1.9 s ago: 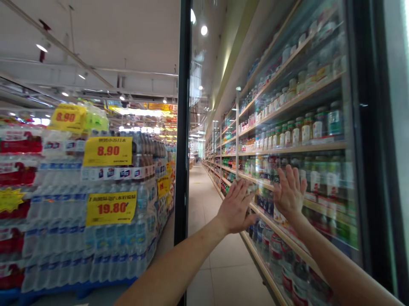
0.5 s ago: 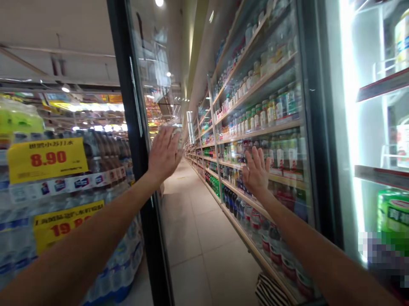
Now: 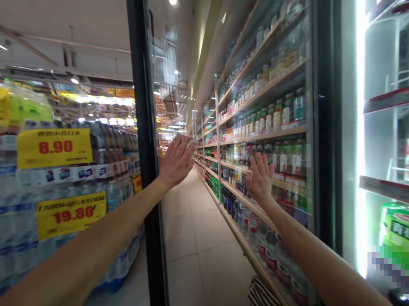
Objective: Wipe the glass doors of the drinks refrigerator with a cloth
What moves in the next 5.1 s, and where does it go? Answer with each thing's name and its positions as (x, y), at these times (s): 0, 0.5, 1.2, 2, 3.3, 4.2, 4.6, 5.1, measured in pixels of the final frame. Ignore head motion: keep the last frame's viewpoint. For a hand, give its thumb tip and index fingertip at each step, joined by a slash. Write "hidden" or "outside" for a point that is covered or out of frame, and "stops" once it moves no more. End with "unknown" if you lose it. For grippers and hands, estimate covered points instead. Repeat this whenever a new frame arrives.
small white cloth: (189, 144) (213, 134) (227, 188) (215, 152) (214, 204) (227, 184) (248, 186) (268, 182)
black-framed glass refrigerator door: (233, 157) (234, 155) (234, 153) (234, 150) (232, 149) (229, 144) (228, 145) (228, 147)
left hand: (197, 166)/(201, 150) (218, 154)/(221, 138) (222, 200)/(232, 190) (219, 173)/(226, 160) (207, 213)/(217, 203) (221, 194)/(231, 184) (243, 197)/(253, 188) (266, 191)/(273, 185)
right hand: (248, 172)/(249, 158) (248, 173)/(250, 157) (248, 174)/(250, 158) (249, 173)/(250, 158) (247, 188)/(249, 172) (250, 186)/(249, 172) (265, 178)/(269, 163) (283, 178)/(289, 163)

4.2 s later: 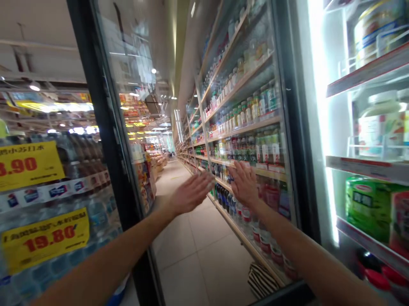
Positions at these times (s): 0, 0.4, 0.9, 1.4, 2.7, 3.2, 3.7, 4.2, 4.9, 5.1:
small white cloth: (209, 180) (230, 179) (249, 172) (256, 151) (275, 151) (260, 125) (220, 140) (199, 167) (168, 154) (193, 199)
left hand: (204, 191)/(213, 180) (227, 190)/(235, 181) (248, 182)/(254, 175) (253, 161)/(259, 153) (276, 167)/(280, 160) (263, 140)/(265, 130) (227, 160)/(231, 148) (201, 186)/(208, 173) (177, 178)/(181, 163) (185, 206)/(196, 197)
right hand: (233, 179)/(230, 165) (246, 169)/(248, 154) (263, 167)/(266, 152) (271, 157)/(274, 141) (287, 165)/(288, 149) (291, 170)/(293, 155) (262, 167)/(263, 151) (228, 165)/(229, 149) (226, 168)/(226, 152) (226, 168)/(226, 152)

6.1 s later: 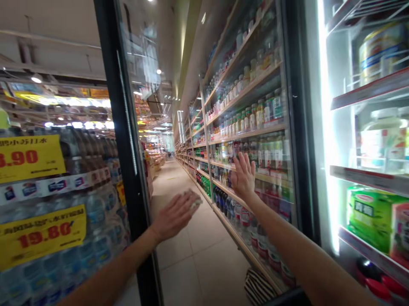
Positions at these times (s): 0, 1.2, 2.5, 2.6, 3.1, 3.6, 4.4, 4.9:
small white cloth: (195, 200) (212, 204) (177, 139) (174, 139) (187, 136) (222, 137) (260, 138) (240, 135)
left hand: (190, 215)/(200, 206) (207, 219)/(216, 209) (165, 158)/(158, 138) (166, 155)/(161, 138) (182, 150)/(174, 132) stops
right hand: (233, 171)/(234, 156) (234, 171)/(234, 157) (173, 150)/(171, 134) (174, 148)/(167, 137) (195, 140)/(188, 127) (226, 139)/(222, 127) (258, 133)/(259, 121) (239, 142)/(234, 130)

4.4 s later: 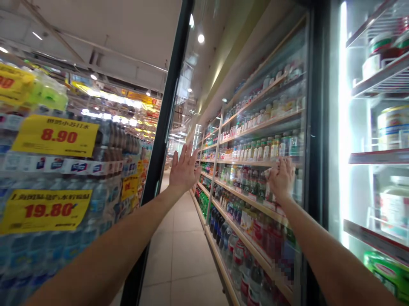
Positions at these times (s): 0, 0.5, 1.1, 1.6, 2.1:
small white cloth: (273, 173) (255, 165) (259, 170) (235, 168) (258, 180)
right hand: (272, 167)/(275, 157) (254, 171)/(251, 159) (257, 169)/(256, 157) (236, 176)/(231, 165) (257, 178)/(256, 166)

